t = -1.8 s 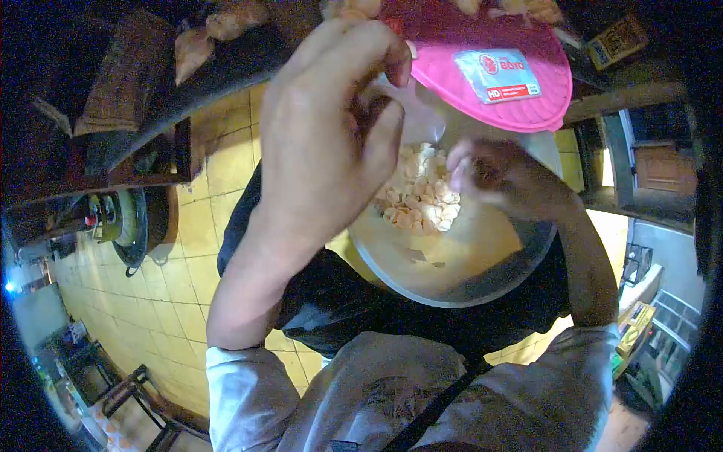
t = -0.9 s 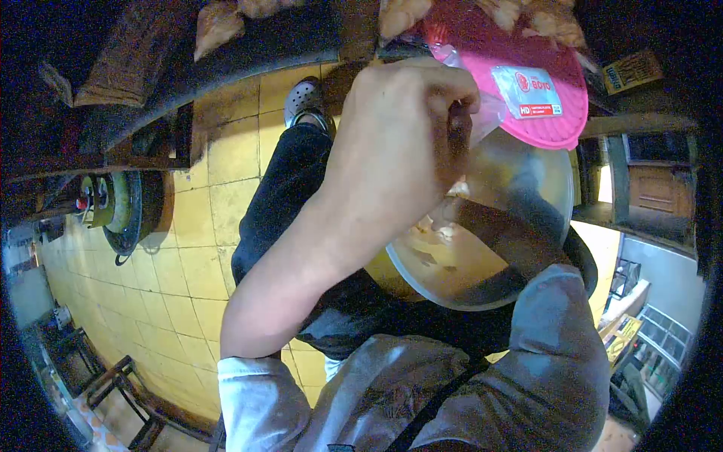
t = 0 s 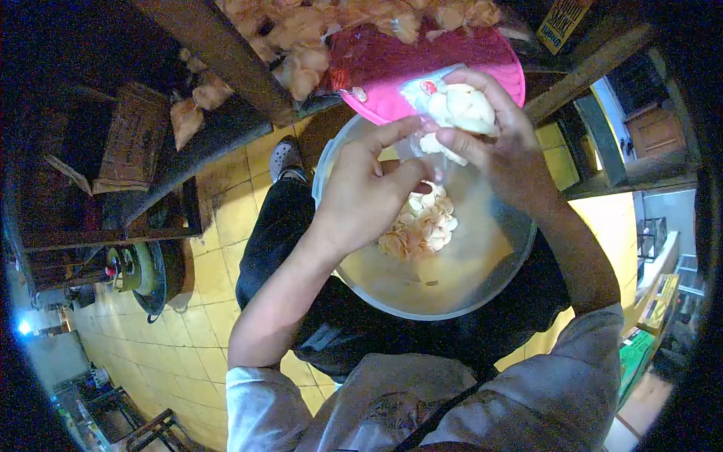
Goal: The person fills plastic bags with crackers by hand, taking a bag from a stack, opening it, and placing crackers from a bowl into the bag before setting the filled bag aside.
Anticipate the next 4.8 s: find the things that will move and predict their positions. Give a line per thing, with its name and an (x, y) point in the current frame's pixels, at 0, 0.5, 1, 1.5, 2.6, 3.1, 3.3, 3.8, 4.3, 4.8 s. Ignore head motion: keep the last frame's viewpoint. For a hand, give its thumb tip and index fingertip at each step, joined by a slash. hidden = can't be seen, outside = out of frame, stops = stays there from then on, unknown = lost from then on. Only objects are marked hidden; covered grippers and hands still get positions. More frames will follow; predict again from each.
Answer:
clear plastic bag: (429, 156) (402, 152) (385, 148) (387, 137) (331, 127) (327, 143) (333, 148) (368, 164) (400, 177) (387, 161)
handful of crackers: (463, 111) (438, 131) (442, 149) (445, 145) (427, 168) (427, 181) (434, 165) (449, 162) (435, 163) (419, 157)
left hand: (421, 165)/(425, 128) (435, 166)/(416, 114) (417, 141)/(419, 117) (410, 152)/(417, 118) (385, 161)/(385, 125) (391, 167)/(395, 145) (409, 177)/(410, 142) (430, 210)/(434, 146) (418, 188)/(418, 146) (406, 166)/(404, 140)
right hand: (439, 137)/(445, 88) (447, 154)/(433, 97) (434, 154)/(433, 117) (431, 162)/(435, 111) (408, 192)/(402, 139) (417, 196)/(407, 151) (423, 183)/(416, 151) (434, 171)/(431, 139) (421, 174)/(421, 137) (423, 167)/(417, 126)

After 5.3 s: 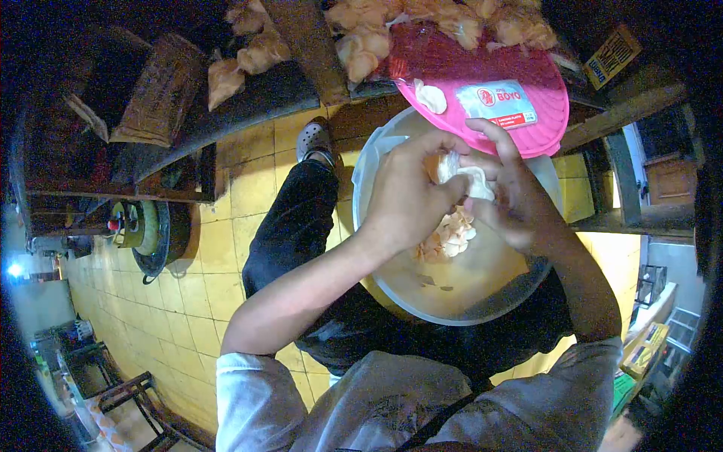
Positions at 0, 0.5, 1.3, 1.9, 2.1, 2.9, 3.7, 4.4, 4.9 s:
clear plastic bag: (446, 169) (452, 174) (404, 151) (416, 152) (414, 148) (414, 150) (479, 172) stops
handful of crackers: (469, 179) (463, 179) (415, 193) hidden hidden hidden hidden hidden hidden
handful of crackers: hidden hidden hidden hidden hidden (443, 219) (457, 196) (474, 167) hidden
left hand: (467, 180)/(463, 156) (449, 178)/(460, 167) (415, 125)/(406, 112) (383, 123)/(399, 114) (399, 129)/(409, 119) (409, 143)/(406, 121) (474, 182)/(477, 144) (466, 162)/(461, 141) (443, 154)/(457, 127)
right hand: (472, 201)/(471, 127) (472, 182)/(466, 122) (449, 125)/(440, 80) (440, 235)/(423, 222) (437, 237)/(428, 228) (451, 243)/(433, 220) (485, 176)/(475, 151) (481, 187)/(469, 146) (498, 170)/(484, 145)

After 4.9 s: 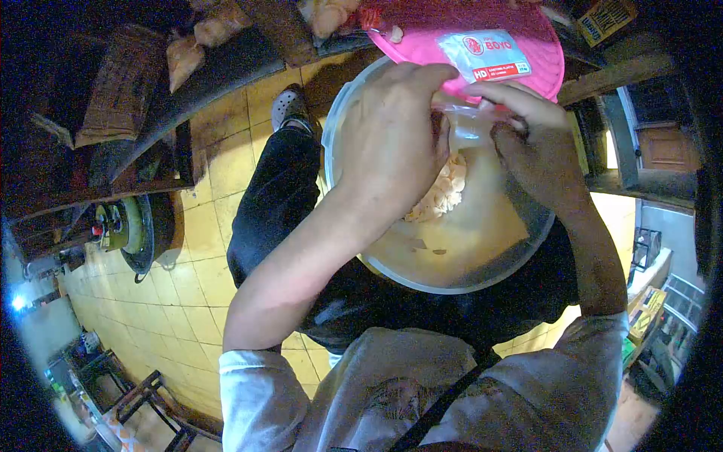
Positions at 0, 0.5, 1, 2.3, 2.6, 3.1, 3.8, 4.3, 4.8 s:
clear plastic bag: (467, 127) (460, 152) (498, 165) (548, 168) (464, 89) (432, 16) (508, 166) (502, 125) (494, 184)
left hand: (428, 106)/(443, 75) (443, 104)/(441, 70) (515, 182)/(503, 169) (482, 91)/(543, 186) (464, 71)/(516, 84) (463, 31)/(497, 49) (482, 124)/(472, 121) (499, 110)/(496, 92) (496, 101)/(507, 84)
right hand: (493, 123)/(476, 95) (472, 129)/(472, 97) (531, 88)/(520, 88) (509, 110)/(511, 65) (485, 129)/(482, 97) (601, 58)/(562, 81) (500, 118)/(500, 109) (545, 92)/(526, 68) (517, 118)/(505, 97)

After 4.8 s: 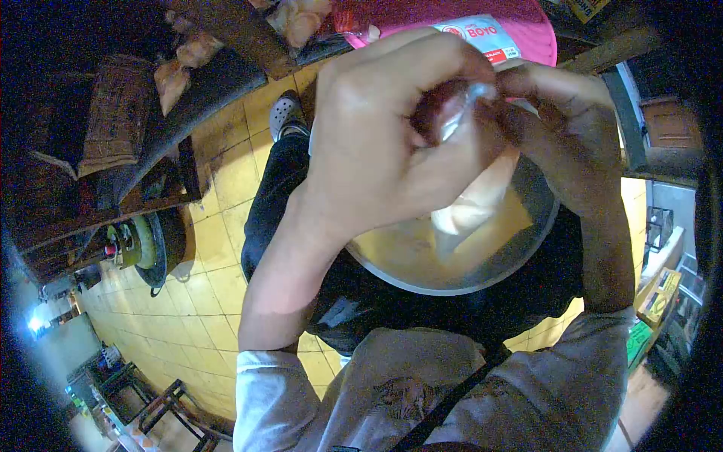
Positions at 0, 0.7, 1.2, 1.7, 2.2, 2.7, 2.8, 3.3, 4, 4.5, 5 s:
clear plastic bag: (474, 186) (489, 148) (496, 126) (457, 105) (495, 120) (475, 196) (499, 40) hidden hidden hidden hidden
BOYO pack of plastic bags: (477, 40) (477, 40) (477, 40) (477, 40) (477, 40) (477, 40) (477, 40) (493, 39) (485, 33) (488, 34) (507, 53)
left hand: (468, 95)/(478, 75) (476, 93)/(470, 73) (475, 138)/(469, 112) (464, 92)/(463, 77) (485, 90)/(489, 70) (487, 160)/(477, 148) (449, 43)/(455, 31) (430, 51)/(451, 42) (465, 64)/(477, 51) (468, 57)/(485, 42) (472, 54)/(489, 41)
right hand: (498, 110)/(482, 89) (480, 78)/(474, 60) (490, 142)/(480, 125) (486, 106)/(487, 87) (517, 74)/(509, 81) (526, 75)/(510, 77) (562, 49)/(548, 30) (499, 84)/(493, 69) (508, 58)/(508, 49) (516, 62)/(504, 46) (518, 58)/(516, 36)

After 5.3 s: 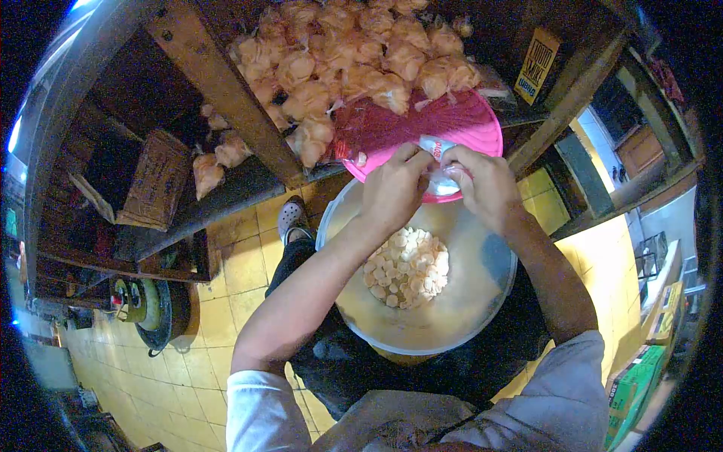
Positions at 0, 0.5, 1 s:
right hand: (451, 177)/(448, 165) (464, 154)/(461, 144) (453, 184)/(455, 141)

